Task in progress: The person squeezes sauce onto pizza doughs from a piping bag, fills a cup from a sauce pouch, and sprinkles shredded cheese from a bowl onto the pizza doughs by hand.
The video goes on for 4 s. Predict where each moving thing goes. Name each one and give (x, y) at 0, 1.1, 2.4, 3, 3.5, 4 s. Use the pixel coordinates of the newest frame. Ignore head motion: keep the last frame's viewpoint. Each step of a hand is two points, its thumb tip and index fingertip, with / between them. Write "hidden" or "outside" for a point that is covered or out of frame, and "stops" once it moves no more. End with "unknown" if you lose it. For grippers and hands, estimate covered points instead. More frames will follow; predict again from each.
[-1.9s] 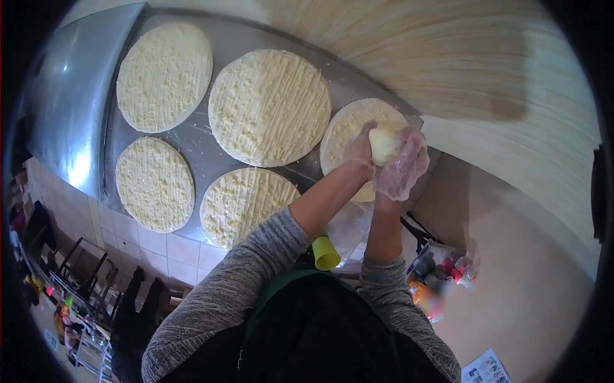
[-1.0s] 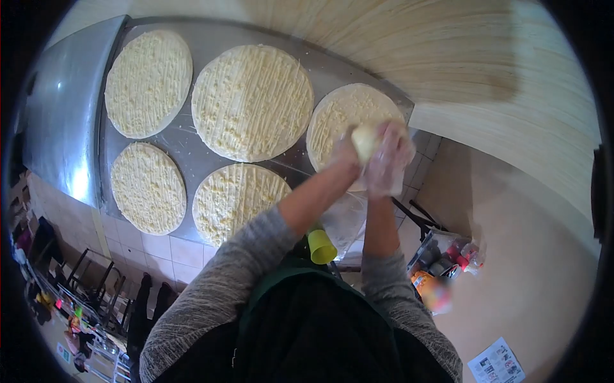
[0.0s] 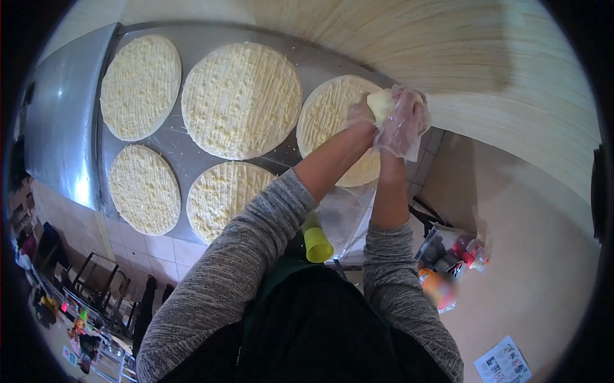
piping bag of pale sauce: (381, 104) (378, 161) (393, 160) (409, 122) (411, 128) (416, 129)
left hand: (365, 113)/(369, 115) (363, 149)/(370, 149) (382, 144)/(385, 143) (397, 119)/(398, 122) (397, 127)/(399, 127) (396, 139)/(398, 144)
right hand: (396, 102)/(393, 104) (393, 155)/(396, 151) (421, 148)/(412, 153) (425, 126)/(428, 125) (424, 134)/(429, 130) (434, 132)/(437, 134)

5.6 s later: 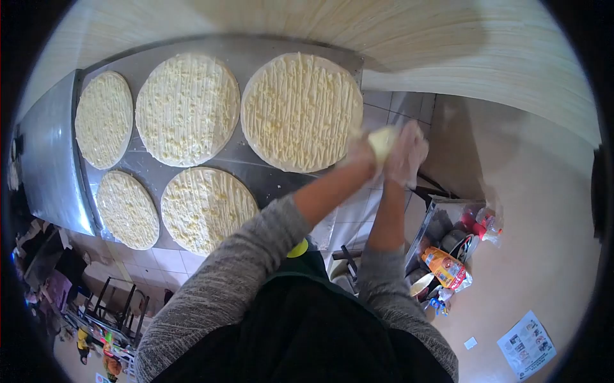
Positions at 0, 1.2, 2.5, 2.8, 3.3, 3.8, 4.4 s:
piping bag of pale sauce: (383, 142) (347, 271) (445, 259) (439, 242) stops
lime green plastic cup: (297, 248) (295, 252) (437, 250) (440, 248) (436, 257) stops
left hand: (380, 130)/(378, 131) (301, 260)/(293, 227) (435, 251)/(444, 245) (431, 253)/(440, 247) (379, 364)/(386, 357) (340, 381)/(345, 378) (359, 380)/(359, 380)
right hand: (399, 123)/(404, 125) (385, 260)/(375, 264) (449, 286)/(450, 283) (440, 305)/(441, 303) (395, 353)/(392, 350) outside/(363, 380) outside/(366, 382)

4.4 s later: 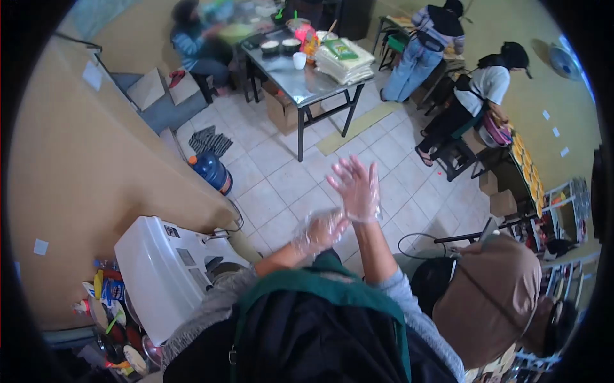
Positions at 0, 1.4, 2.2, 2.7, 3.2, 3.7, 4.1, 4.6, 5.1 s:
dark bowl of shredded cheese: (290, 45) (288, 32) (252, 72) (299, 327) outside outside hidden hidden hidden
left hand: (345, 225)/(343, 222) (292, 51)/(292, 53) (246, 88)/(241, 100) (303, 325)/(286, 313) outside outside unknown
right hand: (378, 166)/(350, 157) (310, 34)/(304, 40) (245, 76)/(240, 90) (299, 313)/(285, 333) outside outside unknown

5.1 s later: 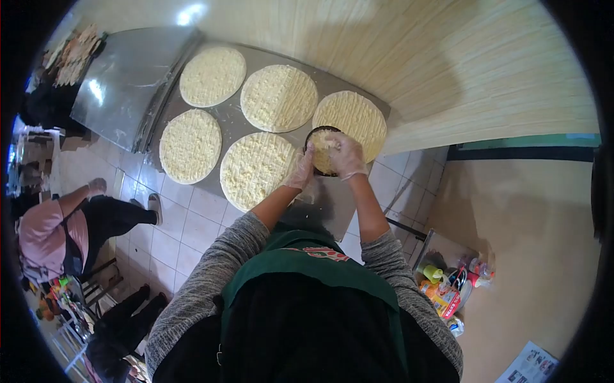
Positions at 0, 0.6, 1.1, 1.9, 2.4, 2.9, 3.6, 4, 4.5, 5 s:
dark bowl of shredded cheese: (326, 150) (333, 146) (309, 148) (315, 140) (328, 137) (317, 142) (307, 142) (317, 142) (333, 147) (322, 148)
left hand: (310, 143)/(316, 149) (315, 135)/(315, 141) (290, 142)/(295, 146) (298, 135)/(300, 138) (314, 129)/(312, 133) (300, 134)/(299, 138) (291, 135)/(295, 141) (301, 134)/(304, 139) (318, 138)/(314, 141) (302, 139)/(304, 145)
right hand: (331, 147)/(331, 135) (381, 128)/(380, 130) (348, 95)/(349, 97) (343, 132)/(346, 133) (329, 133)/(331, 128) (354, 105)/(358, 105) (346, 140)/(349, 141) (345, 139)/(347, 142) (359, 137)/(359, 138) (367, 148)/(365, 149)

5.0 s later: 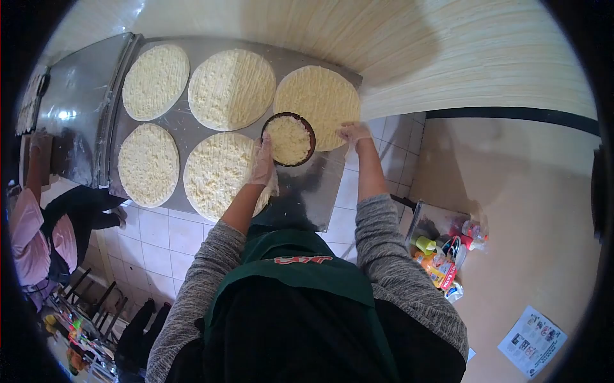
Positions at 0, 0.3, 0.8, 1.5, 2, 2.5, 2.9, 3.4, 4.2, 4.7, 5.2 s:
dark bowl of shredded cheese: (288, 140) (291, 139) (294, 144) (305, 135) (288, 136) (274, 141) (269, 141) (269, 143) (272, 143) (266, 154) (267, 157)
left hand: (263, 136)/(267, 138) (266, 135)/(272, 136) (270, 136)/(276, 137) (286, 125)/(284, 128) (265, 128)/(272, 130) (248, 137)/(258, 138) (242, 137)/(253, 138) (245, 140)/(253, 140) (249, 138)/(255, 138) (242, 152)/(252, 152) (241, 155)/(250, 153)
right hand: (340, 127)/(338, 128) (350, 130)/(348, 131) (352, 119)/(353, 122) (302, 139)/(303, 129) (346, 86)/(345, 85) (327, 73)/(331, 74) (304, 82)/(310, 79) (287, 106)/(292, 103) (327, 87)/(328, 82) (336, 102)/(341, 105) (293, 114)/(298, 110)

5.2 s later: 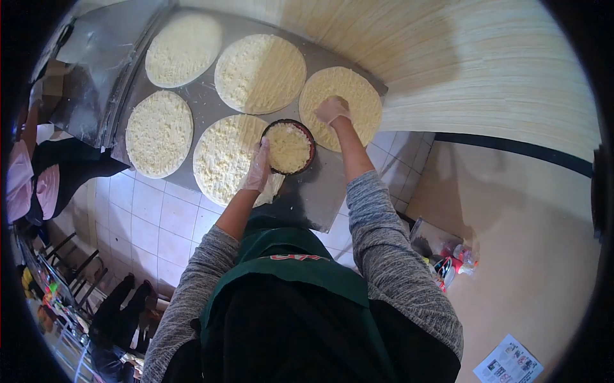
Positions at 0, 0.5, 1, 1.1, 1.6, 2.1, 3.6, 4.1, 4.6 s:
dark bowl of shredded cheese: (288, 146) (301, 139) (294, 141) (293, 143) (294, 144) (295, 145) (305, 148) (301, 140) (296, 132)
left hand: (263, 139)/(270, 140) (282, 134)/(282, 138) (269, 132)/(278, 135) (270, 134)/(276, 137) (270, 135)/(279, 136) (272, 135)/(279, 138) (282, 140)/(286, 140) unknown
right hand: (319, 110)/(323, 107) (289, 149)/(294, 140) (351, 119)/(349, 123) (347, 133)/(343, 135) (349, 135)/(350, 140) (361, 109)/(362, 110) (379, 122)/(379, 124) (356, 70)/(357, 71) (285, 145)/(287, 130)

